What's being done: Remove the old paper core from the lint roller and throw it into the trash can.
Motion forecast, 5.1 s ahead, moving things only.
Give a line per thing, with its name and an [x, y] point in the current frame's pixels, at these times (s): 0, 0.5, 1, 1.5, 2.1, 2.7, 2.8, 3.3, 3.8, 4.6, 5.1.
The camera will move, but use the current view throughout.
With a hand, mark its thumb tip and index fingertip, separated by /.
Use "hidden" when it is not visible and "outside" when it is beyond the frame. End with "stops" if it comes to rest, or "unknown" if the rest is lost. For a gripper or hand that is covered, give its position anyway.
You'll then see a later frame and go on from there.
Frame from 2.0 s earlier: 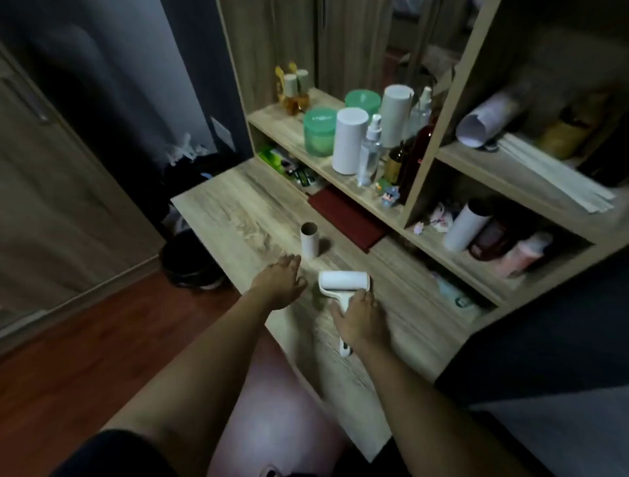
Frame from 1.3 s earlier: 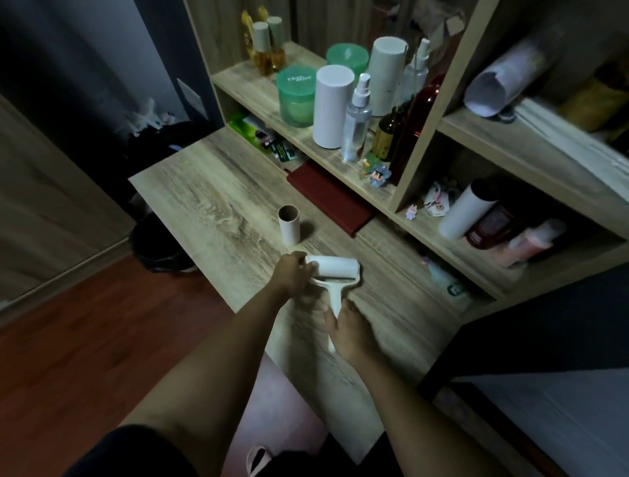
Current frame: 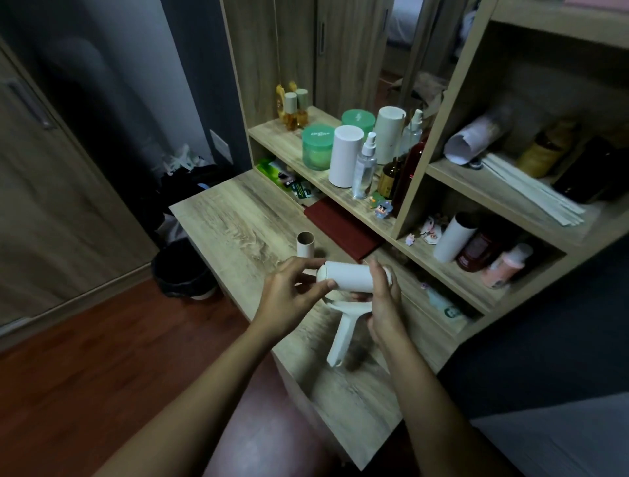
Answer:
white paper roll core: [352, 277] [352, 279] [346, 276] [343, 272] [330, 278] [319, 277] [317, 277] [310, 278] [292, 253] [303, 259] [306, 266]
left hand: [332, 281]/[327, 262] [339, 288]/[319, 271] [332, 281]/[313, 277] [331, 277]/[324, 246] [327, 277]/[323, 272] [313, 276]/[313, 270] [314, 278]/[313, 269] [307, 278]/[308, 273] [288, 256]/[286, 248] [300, 261]/[297, 255] [292, 267]/[296, 263]
right hand: [371, 259]/[368, 262] [369, 263]/[364, 269] [364, 261]/[357, 267] [359, 258]/[359, 266] [341, 254]/[342, 265] [353, 257]/[332, 258] [351, 257]/[331, 258] [344, 259]/[327, 261] [369, 275]/[351, 274] [380, 297]/[375, 297] [331, 260]/[330, 241]

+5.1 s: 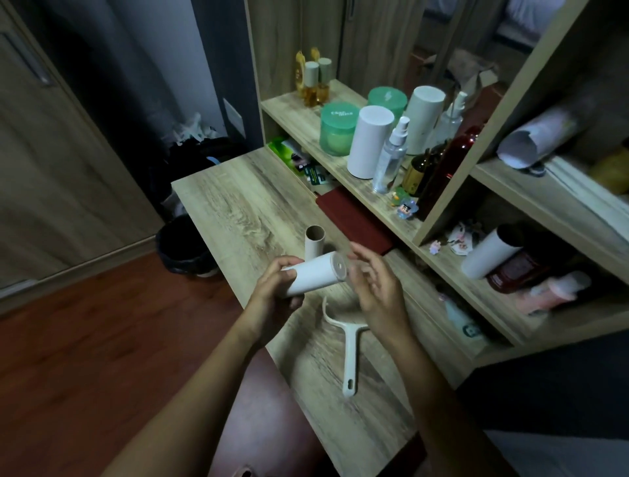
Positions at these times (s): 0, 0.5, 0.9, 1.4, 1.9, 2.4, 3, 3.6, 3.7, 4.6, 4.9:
white paper roll core: [313, 274] [302, 279] [306, 278] [297, 266] [274, 266] [281, 266] [329, 267] [372, 261] [374, 263] [343, 225] [234, 201]
white round end cap: [339, 267] [331, 278] [336, 282] [344, 264] [339, 286] stops
white round end cap: hidden hidden hidden hidden hidden hidden [305, 261] [306, 268] [311, 278] [309, 283] [309, 283]
left hand: [296, 274]/[301, 267] [286, 275]/[294, 267] [292, 275]/[289, 270] [277, 266]/[275, 264] [251, 262]/[249, 262] [269, 259]/[262, 257] [320, 268]/[318, 238] [319, 274]/[306, 261] [320, 286]/[310, 277] [274, 251]/[265, 234] [166, 211]/[158, 194]
right hand: [343, 270]/[343, 248] [323, 291]/[323, 255] [321, 303]/[330, 266] [329, 287]/[342, 258] [339, 292]/[337, 276] [342, 269]/[340, 259] [350, 254]/[334, 250] [394, 256]/[379, 250] [395, 256]/[381, 250] [353, 220]/[343, 209] [217, 196]/[216, 188]

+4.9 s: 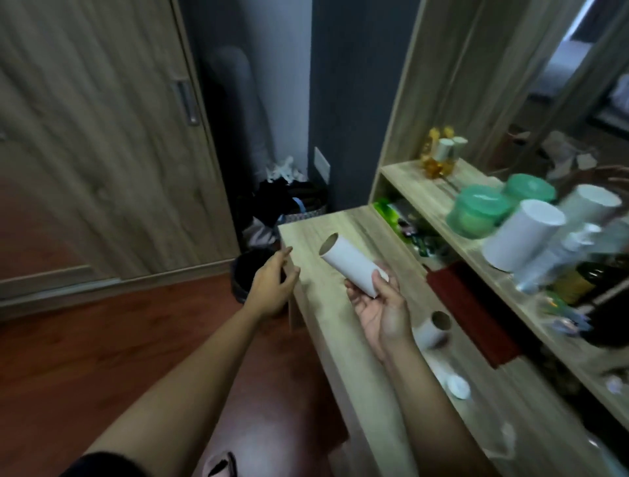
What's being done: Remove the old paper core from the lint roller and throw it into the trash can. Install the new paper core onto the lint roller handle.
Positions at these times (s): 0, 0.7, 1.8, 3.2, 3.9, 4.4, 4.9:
white paper roll core: [354, 265] [273, 265] [261, 289] stops
white paper roll core: [432, 330] [432, 330] [432, 330] [432, 330] [432, 332] [482, 340] [526, 335]
white round end cap: [425, 377] [425, 377] [425, 377] [425, 377] [425, 372] [422, 330] [542, 333]
left hand: [298, 267]/[290, 247] [222, 253]/[221, 247] [226, 259]/[221, 246] [397, 375]/[389, 333] [427, 391]/[425, 371] [423, 338]/[422, 329] [541, 354]/[542, 334]
right hand: [370, 272]/[371, 264] [257, 261]/[266, 256] [241, 255]/[250, 248] [493, 353]/[502, 324] [439, 338]/[423, 311] [498, 347]/[508, 335] [581, 354]/[522, 320]

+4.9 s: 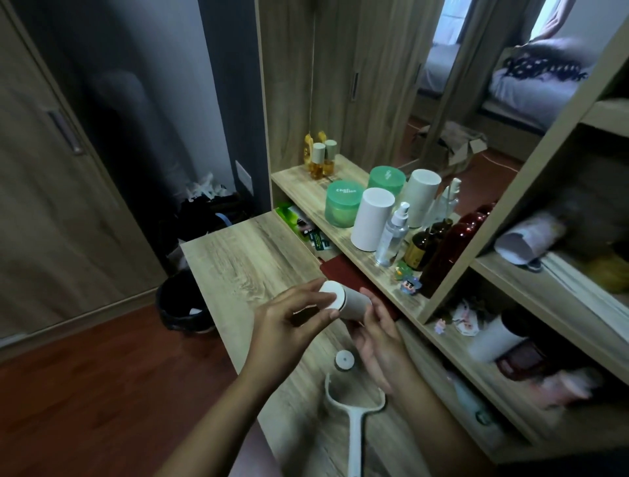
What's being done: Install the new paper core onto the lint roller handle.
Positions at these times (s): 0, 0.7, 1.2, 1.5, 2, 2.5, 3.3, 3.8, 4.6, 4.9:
white paper roll core: [347, 301] [328, 291] [310, 288] [304, 290] [300, 287] [306, 286] [306, 287] [305, 288] [309, 289] [320, 294]
white round end cap: [344, 360] [344, 360] [343, 359] [341, 364] [339, 289] [334, 288] [334, 288] [333, 288] [340, 290] [350, 296]
white round end cap: [331, 296] [305, 273] [278, 277] [273, 279] [269, 282] [276, 283] [277, 285] [277, 286] [279, 287] [289, 290]
left hand: [335, 313]/[335, 297] [321, 296]/[311, 281] [284, 284]/[280, 283] [278, 286]/[274, 285] [275, 282]/[270, 286] [280, 284]/[277, 288] [282, 286]/[279, 290] [283, 286]/[278, 292] [287, 286]/[279, 295] [296, 288]/[289, 295]
right hand: [368, 307]/[355, 290] [347, 316]/[347, 297] [339, 363]/[336, 336] [343, 367]/[339, 343] [332, 301]/[345, 272] [325, 301]/[336, 268] [325, 304]/[332, 271] [331, 300]/[333, 270] [339, 301]/[341, 273] [349, 295]/[343, 274]

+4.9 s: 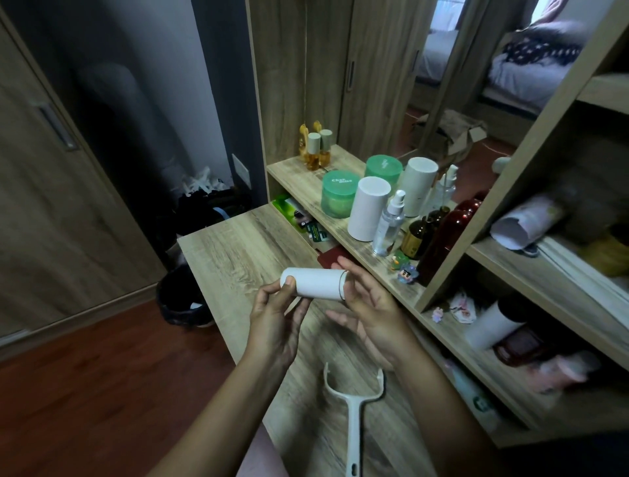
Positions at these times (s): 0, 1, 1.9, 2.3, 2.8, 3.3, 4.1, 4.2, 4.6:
white lint roller handle: [354, 408] [354, 408] [354, 408] [354, 410] [358, 393] [347, 353] [338, 348] stops
white paper roll core: [314, 283] [315, 283] [307, 289] [308, 288] [298, 292] [294, 316] [303, 311] stops
white round end cap: [345, 285] [341, 291] [325, 294] [327, 294] [317, 301] [296, 337] [299, 346] [301, 348] [300, 351]
left hand: [292, 278]/[284, 286] [294, 272]/[289, 276] [293, 278]/[292, 281] [294, 277]/[289, 280] [288, 281]/[281, 282] [289, 300]/[297, 305] [299, 296]/[306, 278] [300, 297]/[308, 277] [300, 301]/[313, 280]
right hand: [344, 284]/[338, 263] [347, 289]/[332, 270] [365, 314]/[371, 312] [373, 384]/[395, 381] [367, 346]/[367, 348] [339, 294]/[334, 296] [342, 290]/[341, 295] [341, 289]/[342, 295] [337, 287]/[340, 296]

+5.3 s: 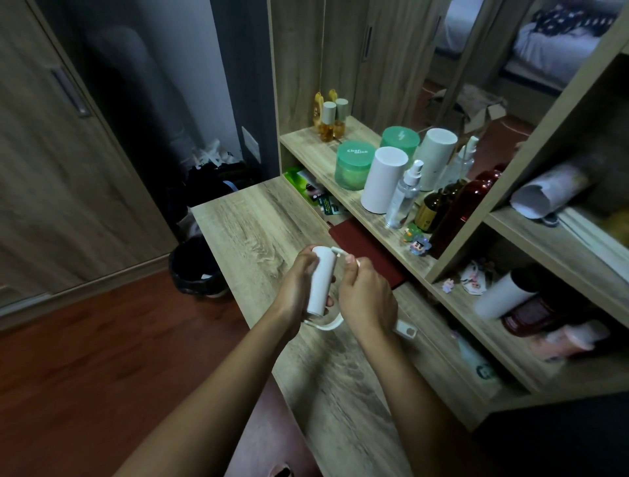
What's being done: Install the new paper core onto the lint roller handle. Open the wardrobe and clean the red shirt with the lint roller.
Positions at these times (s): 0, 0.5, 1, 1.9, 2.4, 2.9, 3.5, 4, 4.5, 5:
white lint roller handle: [343, 315] [339, 313] [339, 308] [341, 309] [329, 312] [327, 307] [335, 296] [357, 287] [371, 286] [259, 272]
white paper roll core: [320, 281] [316, 274] [310, 272] [314, 273] [303, 274] [302, 272] [309, 264] [333, 252] [346, 249] [246, 240]
left hand: [323, 257]/[333, 255] [337, 272]/[331, 251] [330, 274]/[322, 248] [332, 278]/[327, 235] [323, 276]/[311, 237] [310, 261]/[314, 250] [328, 258]/[327, 241] [328, 268]/[318, 252] [335, 249]/[328, 246] [173, 213]/[183, 224]
right hand: [350, 253]/[351, 264] [349, 256]/[349, 266] [342, 258]/[334, 271] [343, 256]/[329, 271] [333, 293]/[323, 325] [330, 286]/[328, 325] [340, 277]/[334, 315] [365, 270]/[351, 303] [376, 268]/[361, 300] [269, 253]/[258, 292]

